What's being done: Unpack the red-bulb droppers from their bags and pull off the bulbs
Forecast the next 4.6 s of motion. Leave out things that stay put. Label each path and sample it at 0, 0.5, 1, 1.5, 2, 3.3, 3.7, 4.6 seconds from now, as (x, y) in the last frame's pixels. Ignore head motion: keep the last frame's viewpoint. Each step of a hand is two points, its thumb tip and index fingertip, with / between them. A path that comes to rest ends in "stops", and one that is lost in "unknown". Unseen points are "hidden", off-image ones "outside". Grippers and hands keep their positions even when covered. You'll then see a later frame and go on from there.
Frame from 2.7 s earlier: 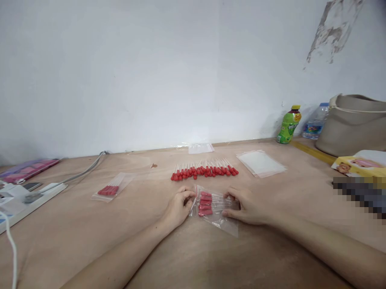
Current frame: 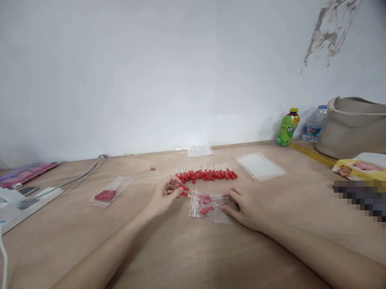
bunch of red-bulb droppers: (189, 193) (178, 163) (223, 165) (223, 171) hidden hidden hidden hidden
bunch of red-bulb droppers: (211, 205) (211, 205) (211, 205) (211, 205) (211, 205) (210, 205) (202, 202) (212, 160)
left hand: (183, 187)/(181, 184) (173, 165)/(175, 159) (225, 169)/(226, 171) (227, 174)/(227, 174) (186, 185)/(186, 192) (204, 206)/(205, 208) (203, 205)/(206, 200) (210, 162)/(214, 162)

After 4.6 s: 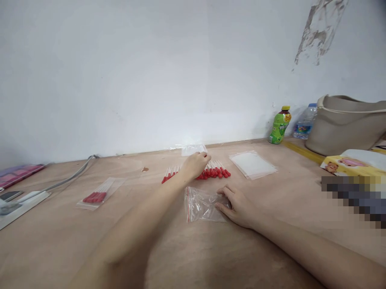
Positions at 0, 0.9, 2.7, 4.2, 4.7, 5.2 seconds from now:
clear zip bag: (206, 206) (208, 209) hidden (255, 164) stops
bunch of red-bulb droppers: (205, 160) (209, 168) (209, 168) hidden hidden hidden
pair of red-bulb droppers: (92, 196) (92, 196) (92, 196) (92, 196) (92, 196) (125, 204)
left hand: (203, 161)/(207, 162) (194, 211)/(202, 199) (189, 215)/(193, 195) (189, 217)/(195, 202) (177, 207)/(181, 200) (115, 190)/(99, 186)

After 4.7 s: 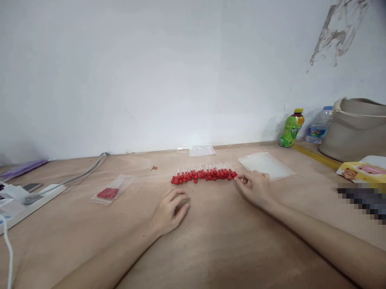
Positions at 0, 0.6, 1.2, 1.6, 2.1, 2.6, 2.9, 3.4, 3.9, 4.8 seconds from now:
clear zip bag: (113, 189) (116, 187) (203, 222) (214, 216) (215, 216) (217, 212) (216, 212) (216, 212) (217, 211) (220, 212)
bunch of red-bulb droppers: (113, 191) (116, 190) (195, 228) (214, 217) (214, 218) (215, 214) (216, 214) (211, 219) stops
pair of red-bulb droppers: (106, 192) (141, 201) (195, 215) (211, 205) (212, 206) (214, 203) (214, 202) hidden hidden hidden
left hand: (187, 206)/(190, 200) (126, 186)/(111, 181) (192, 238)/(197, 217) (198, 204)/(196, 196) (202, 210)/(198, 202) (200, 205)/(199, 199) (199, 207)/(199, 198) (199, 209)/(199, 196) (200, 210)/(199, 196) (203, 207)/(203, 201)
right hand: (237, 179)/(236, 181) (236, 196)/(237, 200) (235, 203)/(233, 202) (229, 230)/(218, 209) (228, 223)/(219, 204) (228, 216)/(222, 202) (221, 217)/(215, 210) (202, 208)/(196, 208) (205, 207)/(195, 206) (205, 205)/(202, 207)

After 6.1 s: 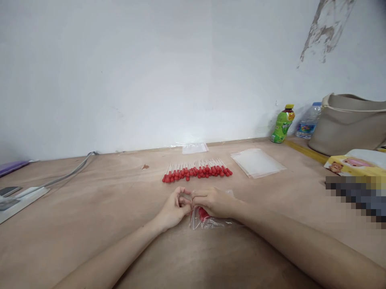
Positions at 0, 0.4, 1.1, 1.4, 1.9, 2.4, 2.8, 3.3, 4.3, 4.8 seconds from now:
bunch of red-bulb droppers: (206, 214) (205, 208) (208, 207) (207, 207) (206, 206) (203, 205) (200, 205) (194, 206) (222, 200) (236, 166)
left hand: (196, 207)/(190, 195) (190, 205)/(189, 203) (199, 212)/(202, 201) (200, 214)/(205, 204) (199, 210)/(202, 208) (196, 208)/(199, 210) (193, 210)/(201, 202) (190, 213)/(194, 211) (222, 218)/(224, 201) (187, 211)/(192, 200)
right hand: (198, 203)/(195, 210) (200, 194)/(198, 197) (219, 207)/(217, 199) (219, 206)/(218, 199) (220, 207)/(218, 200) (220, 208)/(218, 200) (221, 206)/(218, 200) (221, 206)/(218, 200) (221, 186)/(220, 193) (230, 163)/(234, 165)

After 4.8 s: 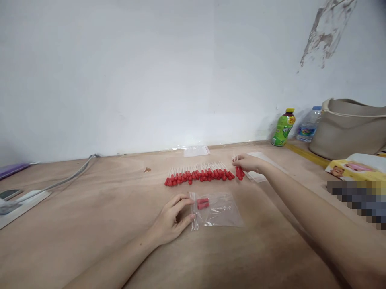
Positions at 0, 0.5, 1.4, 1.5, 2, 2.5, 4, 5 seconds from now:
clear zip bag: (215, 210) (215, 210) (215, 210) (215, 210) (214, 210) (217, 209) (252, 162) (256, 165)
bunch of red-bulb droppers: (239, 169) (230, 170) (230, 172) (231, 172) (231, 172) (231, 172) hidden hidden
pair of red-bulb droppers: (208, 203) (208, 203) (208, 203) (208, 203) (209, 204) (205, 204) (189, 203) (196, 196)
left hand: (191, 215)/(196, 204) (193, 218)/(199, 206) (186, 206)/(186, 204) (189, 207)/(189, 205) (206, 211)/(202, 207) (200, 207)/(198, 206) (183, 203)/(180, 201) (189, 203)/(184, 200)
right hand: (233, 166)/(236, 168) (225, 164)/(229, 169) (230, 176)/(228, 177) (224, 192)/(222, 191) (220, 212)/(214, 199) (223, 212)/(221, 192) (255, 159)/(251, 153) (195, 193)/(194, 191)

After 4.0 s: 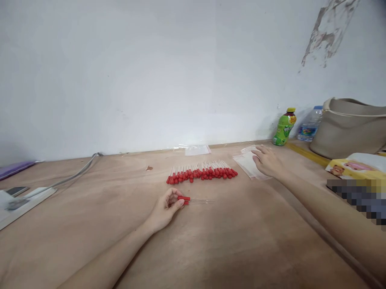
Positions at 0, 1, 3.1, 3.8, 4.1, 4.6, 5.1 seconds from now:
pair of red-bulb droppers: (190, 201) (197, 194) (233, 169) stops
left hand: (185, 201)/(181, 199) (190, 200)/(185, 198) (198, 217)/(196, 214) (194, 208)/(192, 211) (187, 179)/(188, 179) (192, 171)/(188, 173) (179, 176)/(178, 178)
right hand: (255, 158)/(251, 153) (196, 191)/(195, 189) (227, 163)/(228, 162) (212, 201)/(207, 196) (211, 213)/(202, 198) (211, 213)/(202, 198) (215, 198)/(210, 182)

